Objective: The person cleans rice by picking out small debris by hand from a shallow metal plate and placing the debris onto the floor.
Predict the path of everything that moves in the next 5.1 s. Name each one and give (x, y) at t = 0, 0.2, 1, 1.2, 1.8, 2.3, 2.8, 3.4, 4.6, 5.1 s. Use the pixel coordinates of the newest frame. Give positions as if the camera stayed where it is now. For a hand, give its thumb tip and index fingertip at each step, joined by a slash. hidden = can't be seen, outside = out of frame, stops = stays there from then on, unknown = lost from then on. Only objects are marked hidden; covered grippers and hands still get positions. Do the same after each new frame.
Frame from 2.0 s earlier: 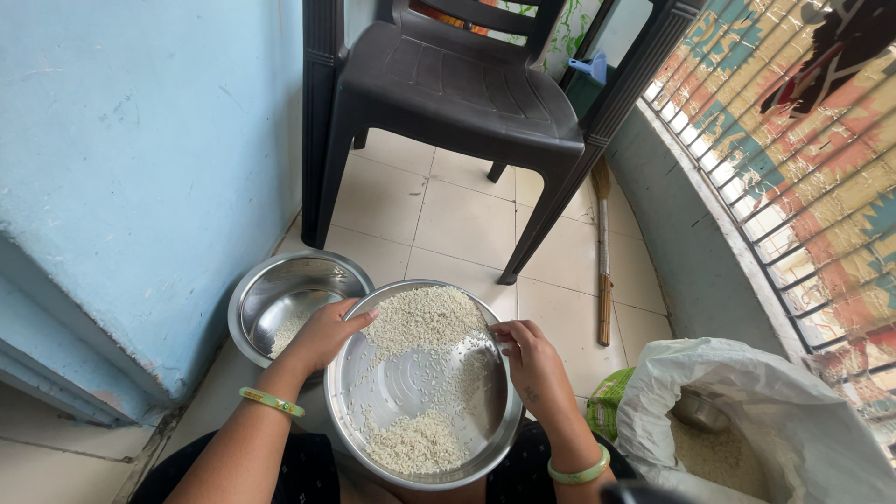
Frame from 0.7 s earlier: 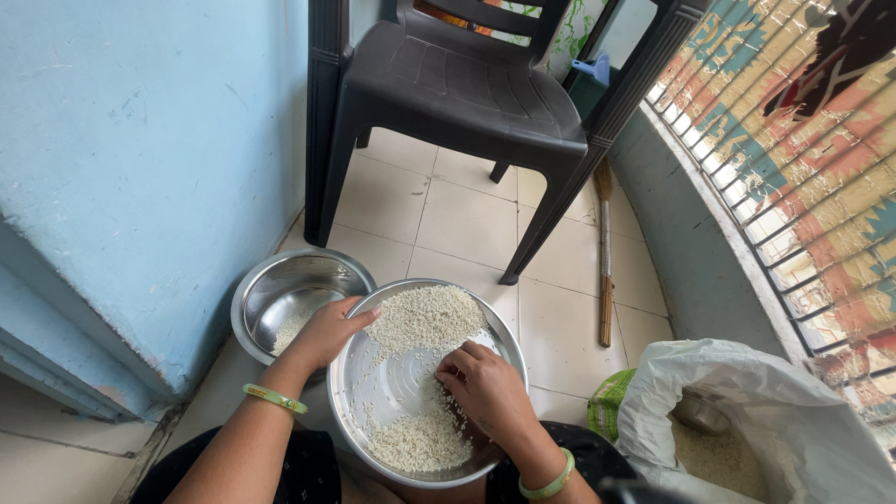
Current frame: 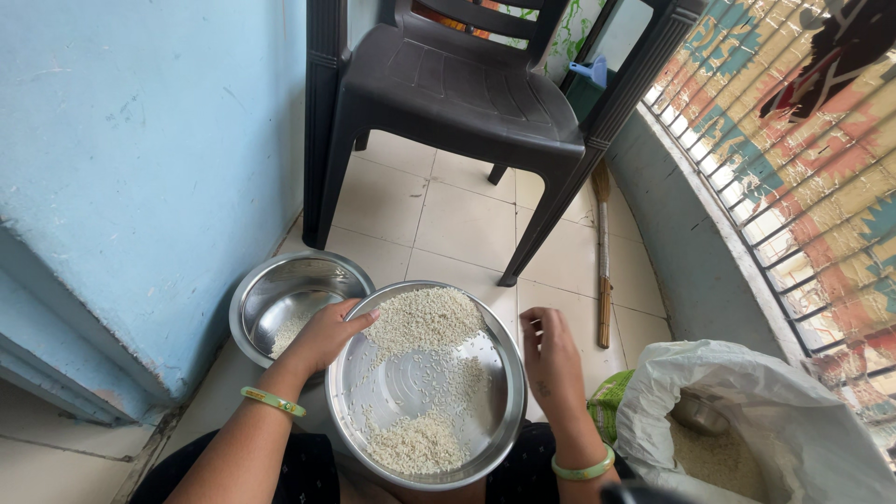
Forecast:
right hand: (524, 322)/(529, 318) (496, 340)/(493, 333) (461, 404)/(428, 389) (461, 382)/(432, 357) (471, 394)/(462, 393) (455, 367)/(444, 334) (476, 349)/(469, 346) (490, 339)/(483, 330) (496, 371)/(485, 367) (470, 383)/(469, 374)

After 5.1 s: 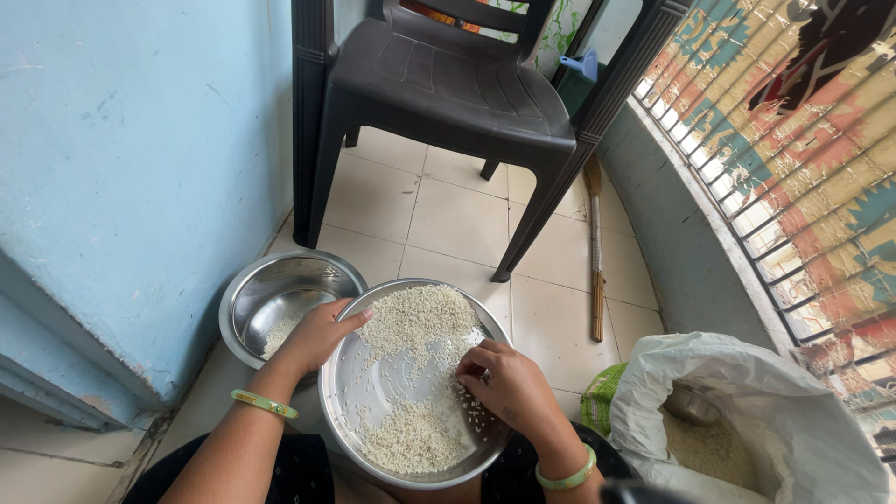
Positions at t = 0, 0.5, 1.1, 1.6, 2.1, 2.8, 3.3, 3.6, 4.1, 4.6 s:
right hand: (465, 381)/(463, 371) (484, 372)/(480, 360) (473, 377)/(478, 371) (496, 341)/(492, 332) (489, 359)/(463, 340) (457, 393)/(409, 374) (472, 405)/(454, 394) (475, 370)/(455, 347) (455, 383)/(424, 365) (467, 344)/(459, 316)

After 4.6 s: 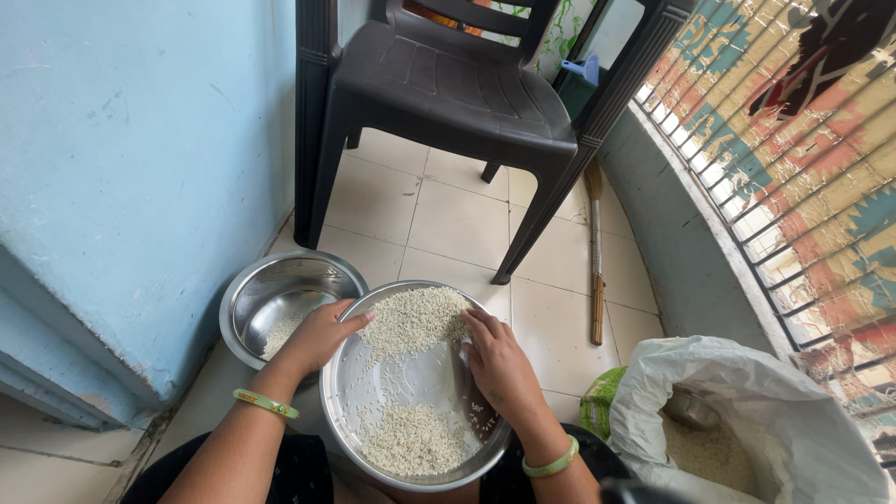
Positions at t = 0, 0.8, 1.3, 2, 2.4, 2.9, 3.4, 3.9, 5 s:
right hand: (468, 346)/(459, 318) (493, 333)/(484, 322) (491, 344)/(476, 327) (488, 355)/(470, 334) (477, 369)/(479, 362) (476, 371)/(476, 362) (475, 363)/(481, 357) (499, 335)/(491, 322) (459, 397)/(428, 372)

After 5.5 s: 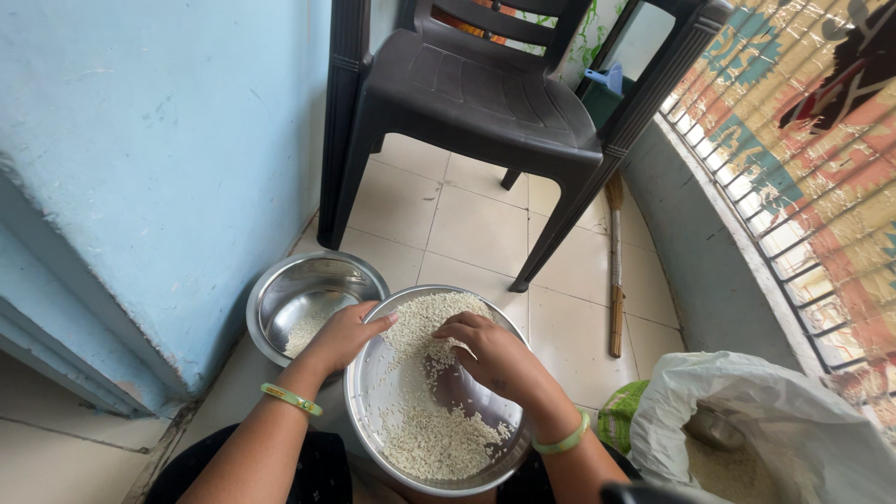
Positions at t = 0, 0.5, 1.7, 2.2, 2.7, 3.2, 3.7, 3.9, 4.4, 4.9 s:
right hand: (458, 352)/(436, 333) (484, 360)/(477, 354) (491, 357)/(476, 347) (458, 384)/(438, 370) (438, 404)/(404, 392) (428, 389)/(428, 339) (462, 369)/(450, 361) (477, 345)/(471, 337) (485, 327)/(475, 319) (483, 382)/(464, 369)

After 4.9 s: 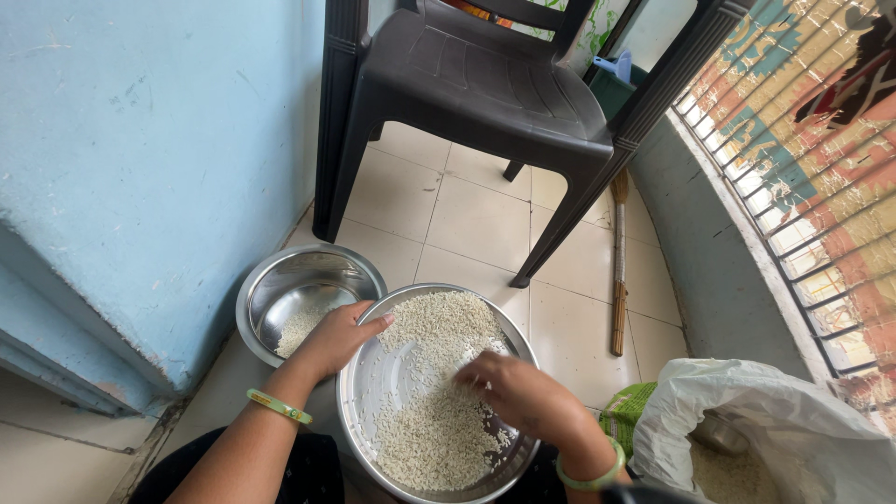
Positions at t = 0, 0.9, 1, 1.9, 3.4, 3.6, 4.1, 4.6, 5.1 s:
right hand: (481, 389)/(461, 374) (472, 379)/(449, 358) (458, 392)/(438, 375) (452, 403)/(411, 395) (491, 332)/(482, 323) (496, 330)/(484, 322) (504, 348)/(482, 326) (496, 361)/(474, 338) (456, 417)/(421, 399)

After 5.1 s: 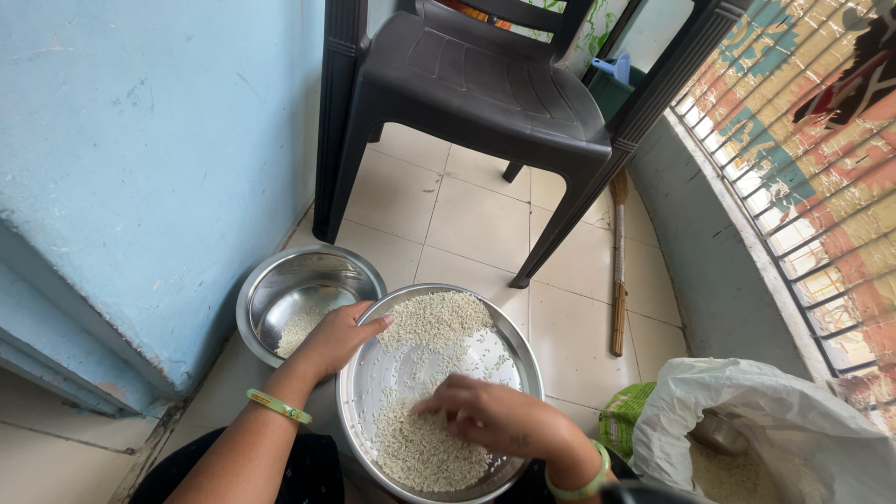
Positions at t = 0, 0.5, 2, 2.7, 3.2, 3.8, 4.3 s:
right hand: (456, 415)/(420, 398) (497, 380)/(485, 367) (473, 364)/(456, 358) (471, 363)/(463, 356) (466, 357)/(470, 353) (506, 325)/(502, 316) (457, 365)/(433, 345)

